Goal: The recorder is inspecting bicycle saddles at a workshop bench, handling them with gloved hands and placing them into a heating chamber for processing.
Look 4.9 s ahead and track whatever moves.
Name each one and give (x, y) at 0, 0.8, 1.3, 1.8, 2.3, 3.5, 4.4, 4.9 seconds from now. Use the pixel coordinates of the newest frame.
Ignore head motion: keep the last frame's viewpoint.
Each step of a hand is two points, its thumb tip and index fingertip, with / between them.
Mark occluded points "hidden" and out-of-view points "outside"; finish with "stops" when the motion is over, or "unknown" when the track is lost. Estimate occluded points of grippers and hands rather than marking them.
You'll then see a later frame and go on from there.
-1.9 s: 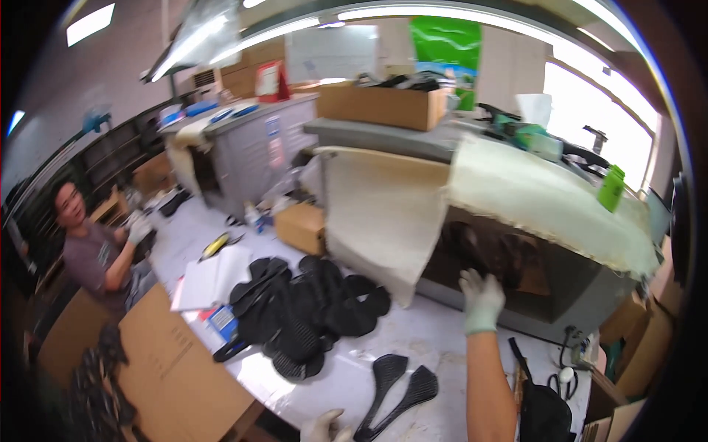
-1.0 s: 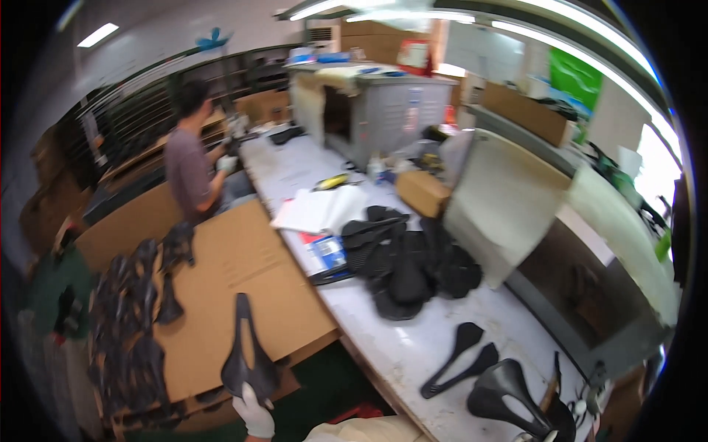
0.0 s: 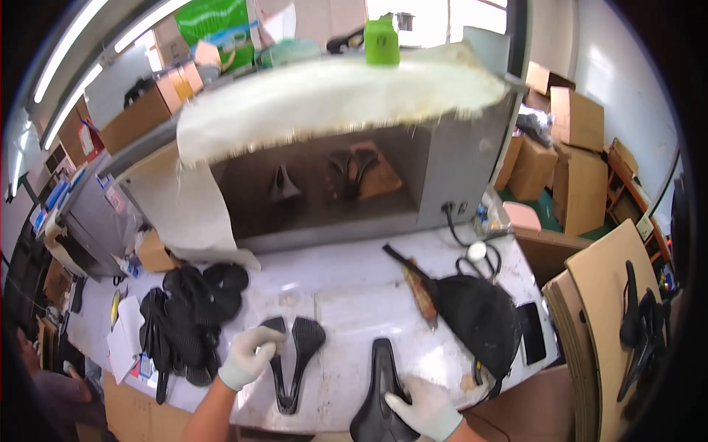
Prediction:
black saddle shell with rails: (382, 403) (339, 398) (349, 404) (348, 409) (347, 409) (351, 420) (355, 424) (357, 422)
black honeycomb saddle pad: (292, 359) (335, 386) (345, 392) (342, 393) (342, 393) (349, 412) stops
left hand: (269, 343)/(279, 336) (331, 408)/(317, 370) (340, 409)/(329, 375) (341, 419)/(331, 386) (342, 420)/(332, 387) (341, 395)/(342, 364) (345, 401)/(348, 370) (338, 428)/(338, 400)
right hand: (389, 398)/(401, 382) (348, 408)/(356, 366) (368, 403)/(361, 373) (364, 415)/(361, 386) (357, 418)/(356, 380) outside/(374, 441) outside outside/(372, 440)

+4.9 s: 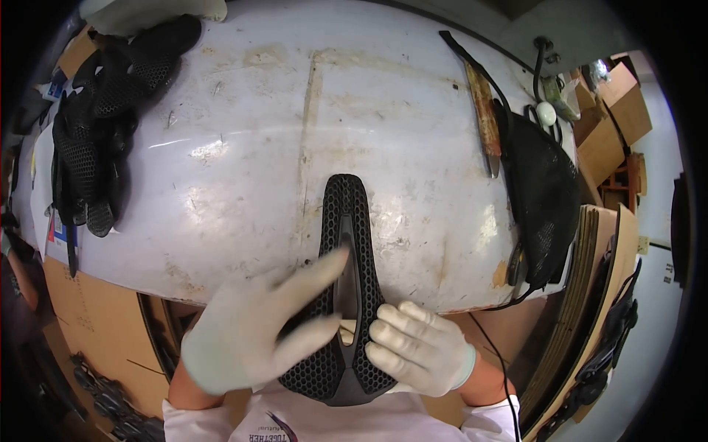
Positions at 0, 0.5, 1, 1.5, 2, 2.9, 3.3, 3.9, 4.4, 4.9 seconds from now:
black saddle shell with rails: (346, 304) (342, 307) (334, 303) (329, 302) (331, 301) (328, 383) (320, 377) (318, 373) (306, 385) (299, 385)
black honeycomb saddle pad: (346, 296) (339, 301) (332, 297) (328, 297) (330, 296) (326, 370) (320, 379) (318, 404) (310, 417) (305, 411)
left hand: (321, 324)/(323, 262) (305, 401)/(319, 353) (309, 404)/(322, 351) (306, 370)/(320, 363) (307, 278)/(307, 241) (324, 397)/(312, 343) (320, 387)/(320, 349) (324, 403)/(327, 377) (302, 400)/(307, 378) (299, 392)/(300, 376)
right hand: (384, 362)/(370, 345) (382, 360)/(371, 345) (381, 362)/(367, 345) (379, 366)/(361, 351) (381, 364)/(362, 349) (334, 389)/(317, 337) (325, 400)/(322, 341) (316, 427)/(347, 397) outside/(335, 401) (300, 432)/(332, 399)

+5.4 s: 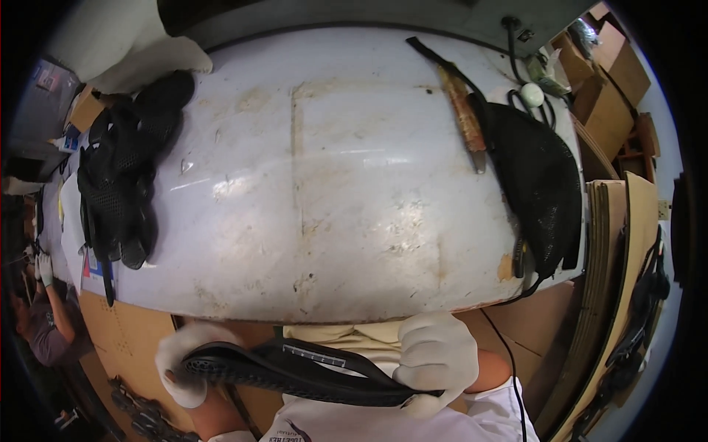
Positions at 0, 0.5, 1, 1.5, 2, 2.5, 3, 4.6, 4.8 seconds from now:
black saddle shell with rails: (304, 365) (316, 362) (324, 364) (320, 346) (336, 325) (320, 326) (317, 326) (323, 315) (327, 309)
black honeycomb saddle pad: (301, 385) (313, 382) (323, 379) (322, 375) (331, 360) (320, 360) (316, 362) (319, 341) (319, 340)
left hand: (182, 376)/(202, 340) (218, 388)/(257, 352) (238, 387)/(280, 358) (273, 412)/(284, 363) (318, 400)/(314, 341) (288, 378)/(287, 352) (293, 377)/(280, 356) (283, 359)/(292, 321) (321, 359)/(298, 327)
right hand: (388, 405)/(399, 374) (421, 395)/(421, 367) (413, 398)/(422, 365) (361, 374)/(383, 336) (363, 356)/(403, 322) (347, 371)/(405, 347) (337, 373)/(401, 351) (349, 347)/(402, 314) (346, 348)/(401, 312)

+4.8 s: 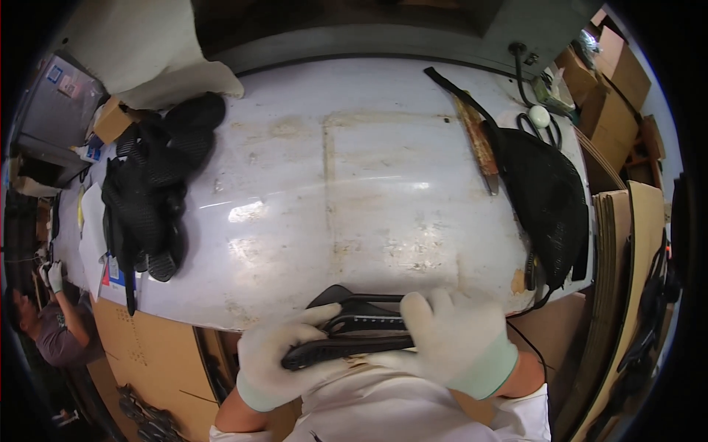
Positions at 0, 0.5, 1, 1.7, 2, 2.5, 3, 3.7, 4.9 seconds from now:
black saddle shell with rails: (356, 320) (353, 326) (366, 309) (336, 298) (337, 295) (342, 303) (337, 304) (387, 291) (361, 308)
black honeycomb saddle pad: (348, 349) (345, 354) (360, 300) (336, 285) (337, 284) (344, 290) (339, 291) (410, 296) (365, 297)
left hand: (351, 367)/(328, 337) (356, 366)/(304, 340) (368, 385)/(325, 276) (372, 379)/(295, 265) (378, 375)/(291, 263) (379, 359)/(296, 267) (363, 341)/(300, 262) (390, 358)/(385, 266) (382, 357)/(334, 264)
right hand: (373, 357)/(424, 322) (366, 358)/(421, 327) (411, 329)/(375, 311) (408, 353)/(357, 317) (406, 341)/(366, 298) (401, 334)/(353, 333) (396, 341)/(357, 325) (396, 365)/(376, 308) (415, 358)/(372, 330)

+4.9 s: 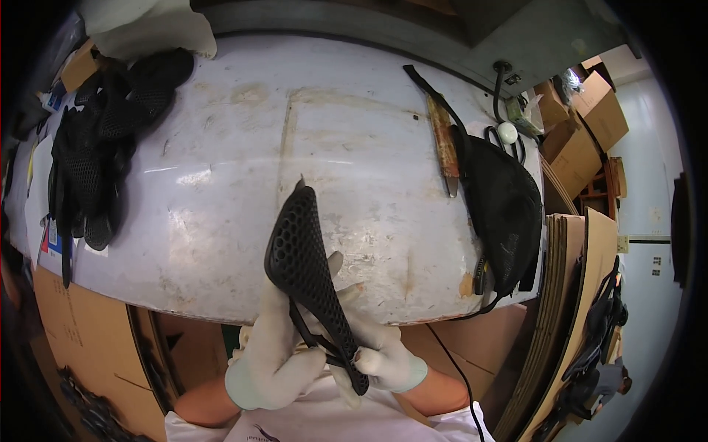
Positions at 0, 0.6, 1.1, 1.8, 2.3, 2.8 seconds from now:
black saddle shell with rails: (308, 296) (339, 282) (357, 316) (352, 323) (348, 322) (319, 356)
black honeycomb saddle pad: (313, 285) (353, 287) (365, 346) (372, 350) (369, 354) (315, 382)
left hand: (330, 350)/(283, 246) (336, 373)/(325, 272) (336, 397)/(343, 315) (352, 386)/(359, 334) (348, 384)/(346, 341) (295, 403)/(312, 369)
right hand: (365, 353)/(315, 321) (350, 338)/(321, 342) (371, 379)/(394, 329) (358, 368)/(387, 300) (363, 366)/(383, 314) (354, 408)/(339, 367)

